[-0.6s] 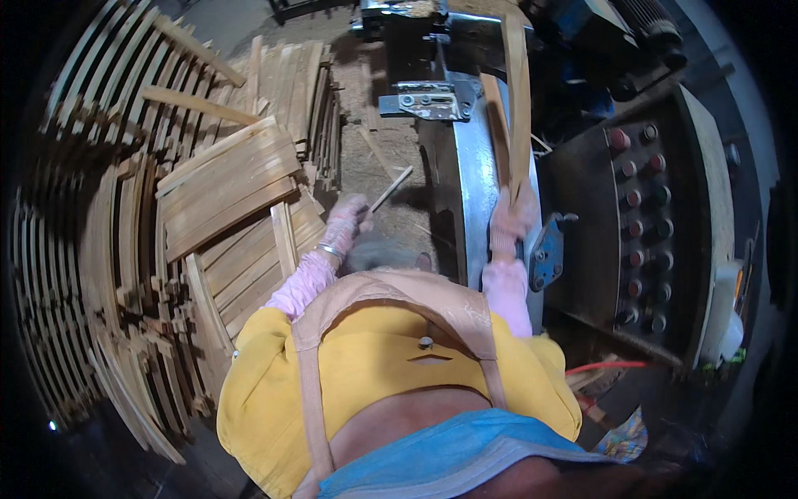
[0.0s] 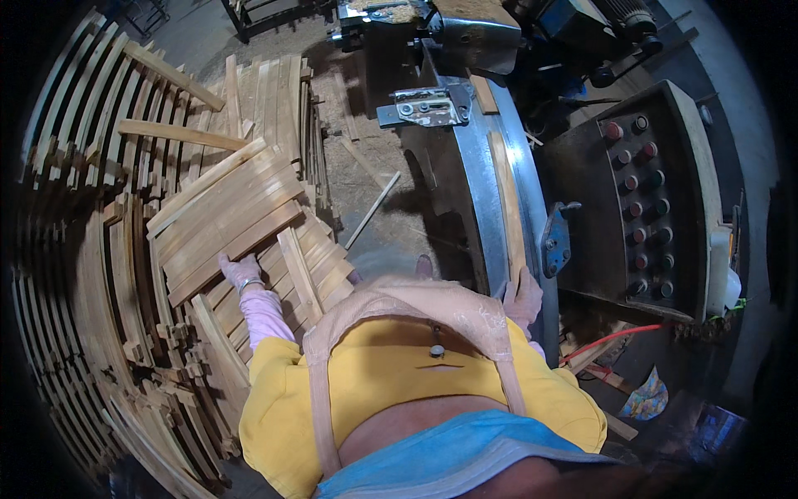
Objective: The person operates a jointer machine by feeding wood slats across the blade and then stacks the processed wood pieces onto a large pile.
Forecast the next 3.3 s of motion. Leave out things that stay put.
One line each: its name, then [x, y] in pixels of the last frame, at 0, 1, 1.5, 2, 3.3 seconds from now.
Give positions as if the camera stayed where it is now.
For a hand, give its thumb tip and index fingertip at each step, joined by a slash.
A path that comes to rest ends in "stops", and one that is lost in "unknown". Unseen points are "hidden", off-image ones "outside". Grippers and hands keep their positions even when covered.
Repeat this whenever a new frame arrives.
wooden slat: [507, 206] [494, 142] [486, 114] [483, 89] hidden
wooden slat: [234, 252] [497, 183] [498, 74] [514, 216] [499, 142]
wooden slat: [229, 240] [229, 240] [229, 240] [234, 236] [519, 131]
left hand: [225, 252]/[229, 249] [456, 197]/[451, 182] [321, 199]/[322, 206] [241, 229]/[225, 233] [385, 207]/[381, 205]
right hand: [512, 283]/[525, 269] [497, 272]/[510, 248] [497, 151]/[516, 133] [513, 299]/[530, 284] [514, 222]/[531, 210]

